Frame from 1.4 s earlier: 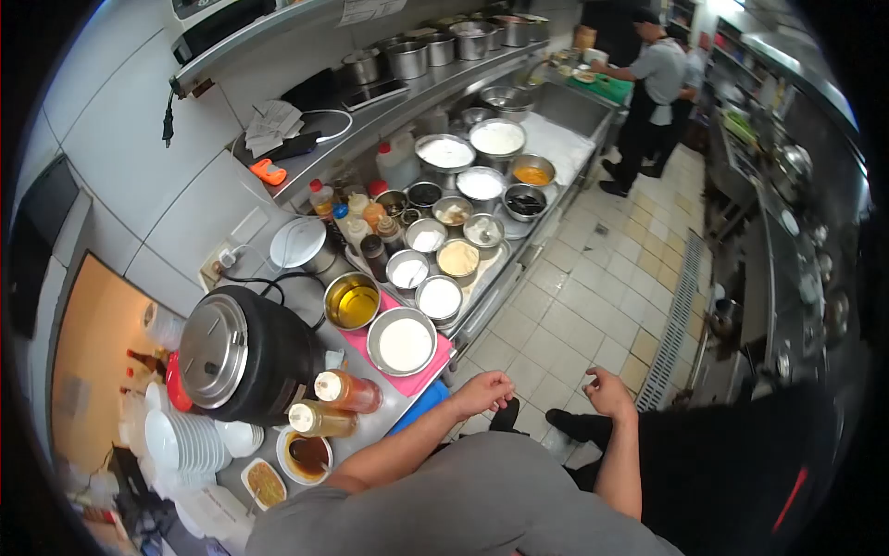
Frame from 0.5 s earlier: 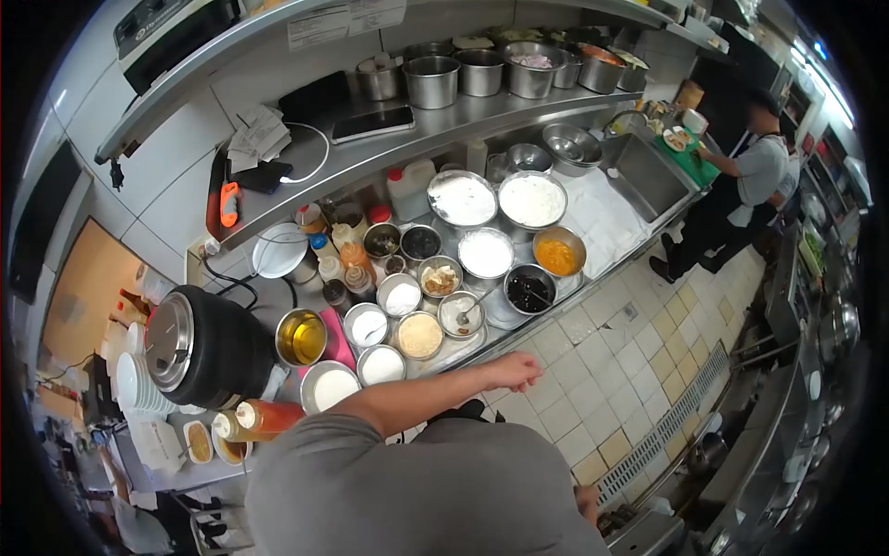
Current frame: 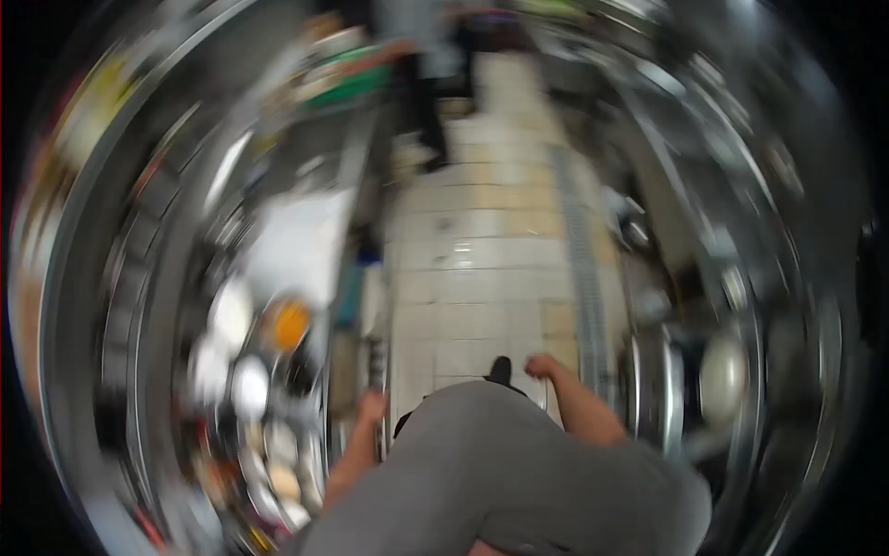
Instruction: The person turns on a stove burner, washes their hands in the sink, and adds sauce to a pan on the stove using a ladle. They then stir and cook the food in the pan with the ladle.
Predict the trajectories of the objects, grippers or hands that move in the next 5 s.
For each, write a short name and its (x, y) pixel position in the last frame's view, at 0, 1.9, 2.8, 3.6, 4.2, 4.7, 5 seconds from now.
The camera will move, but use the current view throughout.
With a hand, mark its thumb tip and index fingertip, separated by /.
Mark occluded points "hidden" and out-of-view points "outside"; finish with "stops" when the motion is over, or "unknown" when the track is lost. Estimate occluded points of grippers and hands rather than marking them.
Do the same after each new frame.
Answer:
gray frying pan: hidden (766, 82) (764, 80) (741, 292) (723, 382) stops
silver wok with black handle: (721, 379) (721, 379) (721, 379) (640, 415) (539, 477) (553, 459) (604, 413)
left hand: (387, 390)/(386, 392) (775, 39)/(774, 47) (755, 32)/(760, 31) (787, 249)/(792, 247) (695, 377)/(694, 390) (525, 435)/(523, 431) (585, 386)/(587, 383)
right hand: (527, 370)/(530, 374) (590, 246)/(585, 248) (670, 309)/(655, 326) (604, 348)/(599, 351) (507, 427)/(501, 428) (524, 421)/(521, 416) (449, 384)/(451, 380)

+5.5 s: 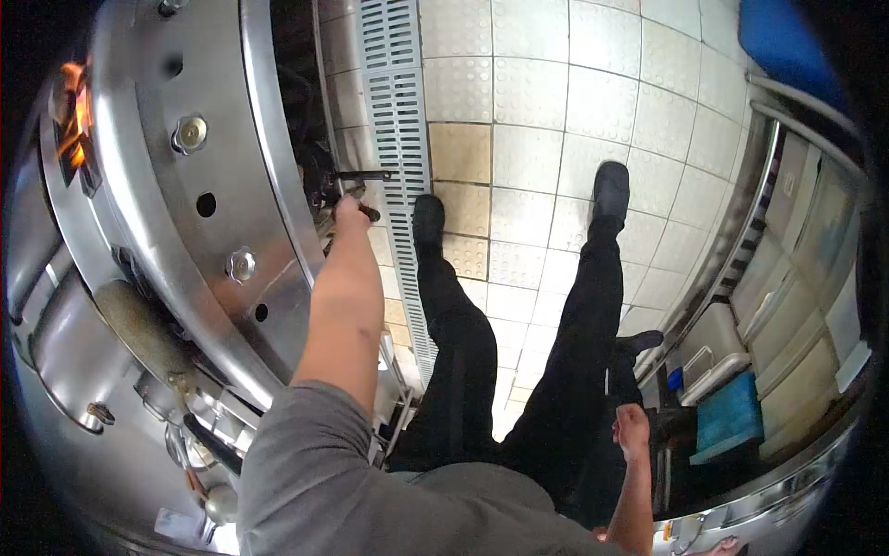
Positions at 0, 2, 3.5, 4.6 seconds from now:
left hand: (351, 193)/(357, 193) (419, 414)/(429, 401) (385, 309)/(391, 301) unknown

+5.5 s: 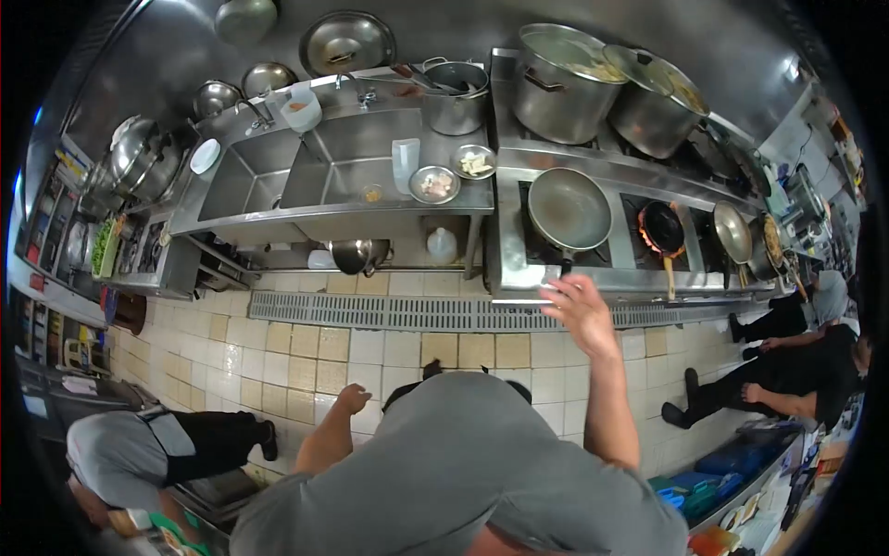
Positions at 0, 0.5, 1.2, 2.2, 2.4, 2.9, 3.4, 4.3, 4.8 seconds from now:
long steel ladle with wooden handle: (428, 82) (428, 82) (430, 72) (290, 150) (259, 150) (214, 114) (207, 106) (196, 93) (196, 93)
left hand: (370, 390)/(363, 388) (327, 375)/(329, 376) (305, 296)/(305, 297) (244, 144)/(245, 141) (254, 133)/(254, 129) (262, 124)/(265, 128) (229, 120)/(239, 121) (262, 121)/(270, 120) (256, 117)/(268, 117)
right hand: (570, 291)/(566, 277) (428, 145)/(406, 159) (423, 163)/(422, 159) (327, 227)/(331, 228) (282, 219)/(292, 219) (239, 163)/(241, 167) (250, 128)/(252, 131) (256, 118)/(262, 120) (265, 112)/(269, 118)

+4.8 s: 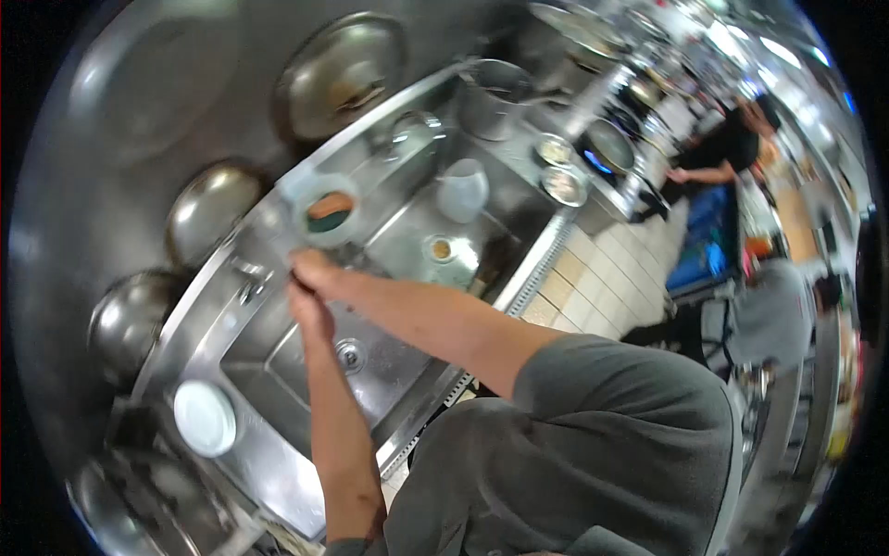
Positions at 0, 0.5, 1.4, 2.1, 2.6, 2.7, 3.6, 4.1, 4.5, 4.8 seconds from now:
long steel ladle with wooden handle: (378, 271) (378, 271) (473, 318) (642, 339) (666, 365) (669, 355) (668, 366) (683, 306) (677, 300) (677, 286)
left hand: (288, 273)/(299, 258) (288, 290)/(305, 272) (267, 288)/(275, 286) (254, 301)/(242, 294) (398, 350)/(374, 358) (435, 326)/(412, 328) (469, 398)/(465, 395) (531, 296)/(524, 296) (505, 345)/(500, 349) (538, 357)/(532, 361)
right hand: (288, 254)/(290, 261) (298, 263)/(299, 270) (439, 337)/(445, 340) (625, 389)/(628, 390) (630, 394)/(627, 395) (634, 381)/(632, 382) (631, 397)/(631, 402) (650, 354)/(650, 357) (654, 346)/(653, 350) (652, 332)/(654, 334)

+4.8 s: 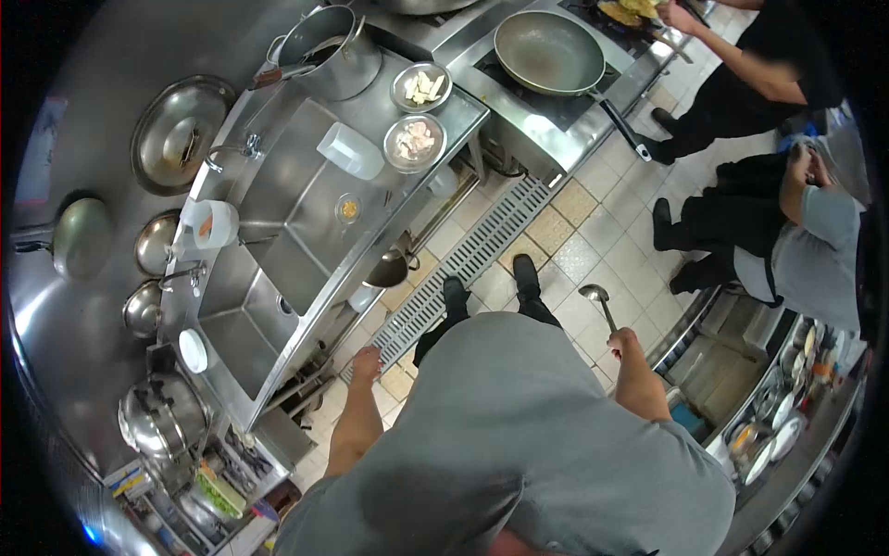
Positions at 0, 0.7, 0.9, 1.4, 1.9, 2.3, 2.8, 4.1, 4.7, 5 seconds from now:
long steel ladle with wooden handle: (607, 313) (618, 275) (633, 298) (623, 370) (615, 389) (629, 367) (627, 380) (644, 374) (742, 412) (823, 407)
left hand: (377, 346)/(379, 346) (419, 298)/(413, 294) (419, 290)/(414, 285) (422, 306)/(422, 305) (436, 302)/(436, 299) (435, 307)/(433, 308) (440, 301)/(439, 301) (437, 304)/(436, 313) (520, 276)/(516, 275) (589, 281)/(588, 282)
right hand: (608, 339)/(611, 345) (623, 299)/(624, 306) (629, 323)/(627, 329) (613, 388)/(612, 394) (605, 402)/(603, 410) (622, 384)/(619, 391) (621, 396)/(619, 404) (624, 398)/(622, 402) (714, 419)/(711, 420) (804, 412)/(802, 412)

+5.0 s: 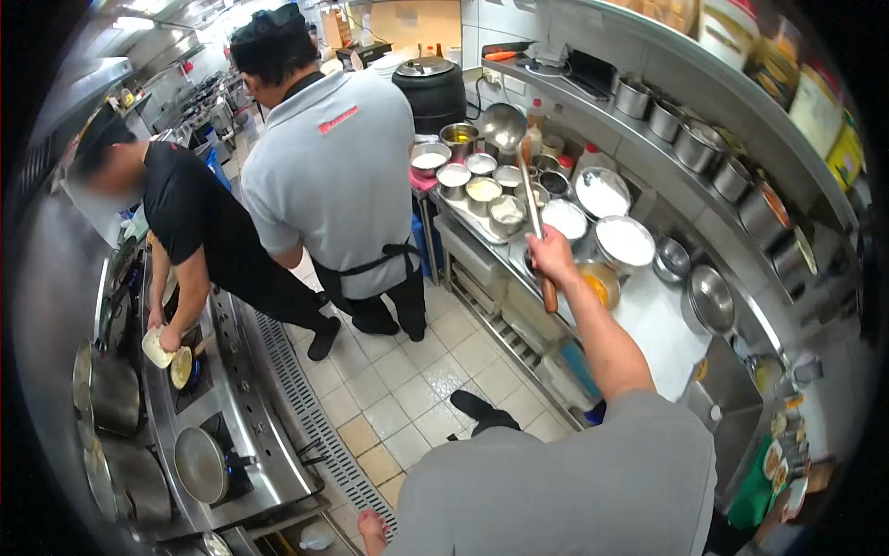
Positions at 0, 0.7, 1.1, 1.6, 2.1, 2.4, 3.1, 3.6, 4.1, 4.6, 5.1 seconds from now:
long steel ladle with wooden handle: (525, 188) (483, 121) (478, 129) (479, 126) (480, 119) (479, 121) (474, 121) (478, 125) (483, 122) stops
right hand: (529, 233)/(532, 234) (485, 137)/(490, 142) (485, 148)/(488, 153) (485, 129)/(487, 131) (487, 120)/(489, 125) (488, 122)/(488, 127) (482, 121)/(483, 125) (486, 122)/(486, 127) (487, 127)/(489, 130) (490, 124)/(493, 126) (492, 121)/(488, 127)

